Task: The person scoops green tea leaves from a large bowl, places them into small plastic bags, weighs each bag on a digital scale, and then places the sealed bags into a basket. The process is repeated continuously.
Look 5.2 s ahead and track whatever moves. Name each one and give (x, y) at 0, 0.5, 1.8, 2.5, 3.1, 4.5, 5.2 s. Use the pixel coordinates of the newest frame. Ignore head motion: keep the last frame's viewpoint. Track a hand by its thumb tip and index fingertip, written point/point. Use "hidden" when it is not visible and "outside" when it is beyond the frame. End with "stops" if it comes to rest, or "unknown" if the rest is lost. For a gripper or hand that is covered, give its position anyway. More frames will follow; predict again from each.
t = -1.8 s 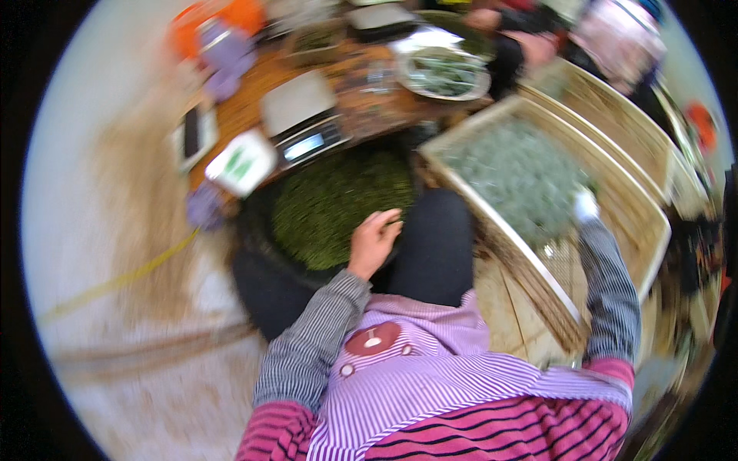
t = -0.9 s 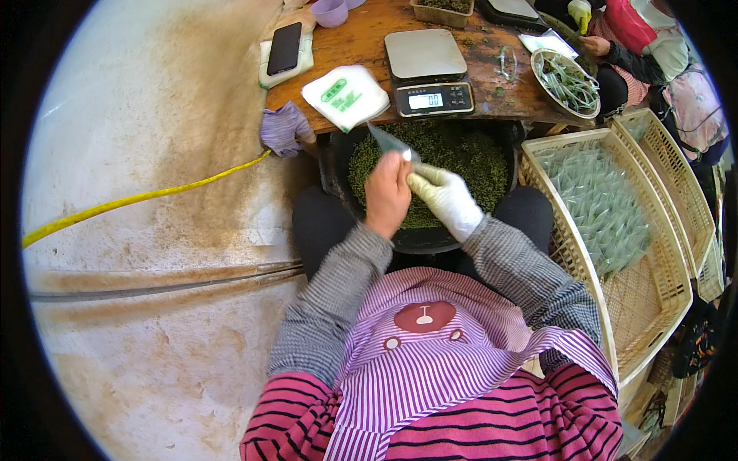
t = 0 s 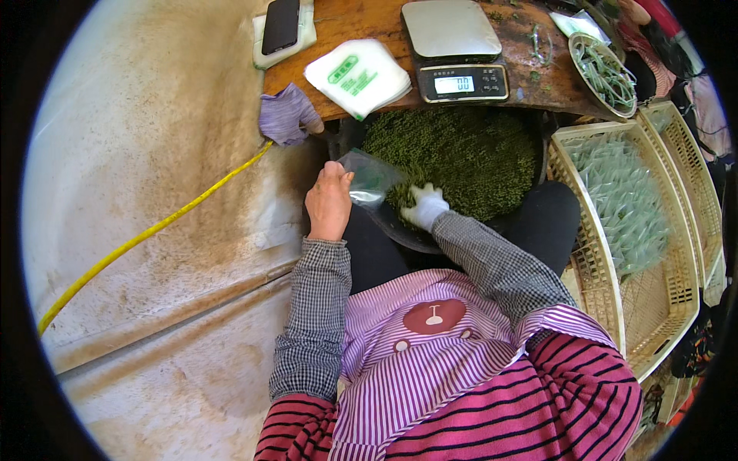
small clear plastic bag: (369, 179) (407, 168) (416, 177) (423, 168) (418, 170) (426, 174) (438, 148)
left hand: (349, 176)/(339, 175) (400, 174)/(398, 174) (411, 191)/(415, 188) (413, 179)/(414, 179) (412, 184)/(413, 186) (418, 187)/(420, 185) (432, 196)/(425, 180)
right hand: (400, 212)/(413, 187) (423, 184)/(425, 176) (445, 191)/(428, 174) (408, 210)/(412, 191) (443, 181)/(426, 162) (445, 185)/(436, 169) (463, 134)/(456, 122)

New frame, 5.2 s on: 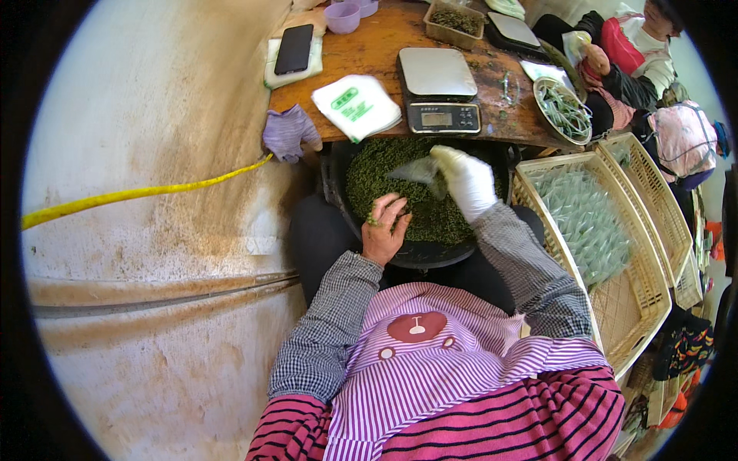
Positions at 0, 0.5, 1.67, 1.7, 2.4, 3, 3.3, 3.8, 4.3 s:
small clear plastic bag: (420, 173) (438, 83) (438, 83) (438, 83) (438, 83) (438, 83) (442, 103) (456, 189) (502, 204)
left hand: (411, 216)/(406, 202) (408, 236)/(404, 230) (409, 100)/(441, 104) (409, 100)/(441, 104) (439, 173)/(446, 174) (434, 171)/(432, 148) (432, 138)/(421, 104) (459, 186)/(463, 183) (506, 188)/(509, 195)
right hand: (442, 160)/(437, 150) (467, 102)/(473, 81) (451, 104)/(457, 98) (452, 105)/(458, 99) (450, 189)/(453, 181) (466, 111)/(480, 90) (462, 89)/(462, 94) (481, 207)/(468, 190) (494, 221)/(498, 209)

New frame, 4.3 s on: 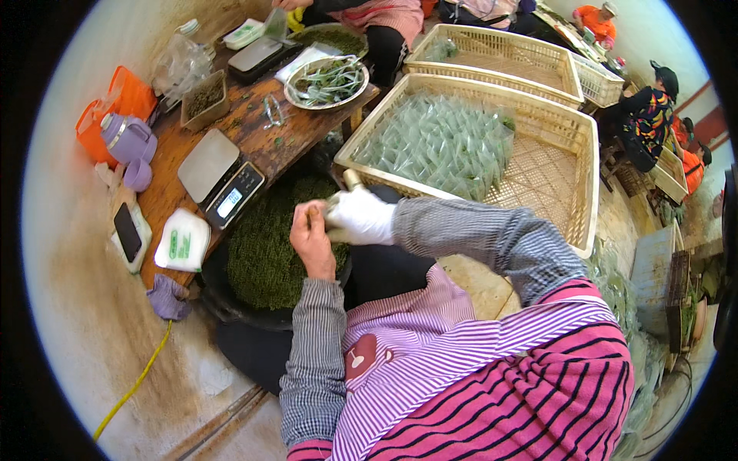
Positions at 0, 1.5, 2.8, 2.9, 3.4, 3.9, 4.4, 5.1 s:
small clear plastic bag: (329, 216) (536, 145) hidden hidden hidden hidden hidden hidden
small clear plastic bag: hidden hidden (301, 307) (279, 303) (254, 281) (284, 280) (286, 274) (295, 278)
left hand: (314, 204)/(323, 206) (292, 204)/(283, 194) (280, 289)/(272, 290) (267, 292)/(261, 296) (244, 288)/(240, 288) (277, 290)/(279, 291) (288, 294)/(291, 294) (295, 291)/(293, 290)
right hand: (335, 233)/(330, 221) (535, 146)/(538, 133) (282, 277)/(292, 276) (273, 268)/(287, 257) (297, 296)/(294, 277) (252, 250)/(262, 238) (293, 273)/(278, 257) (293, 270)/(296, 262)

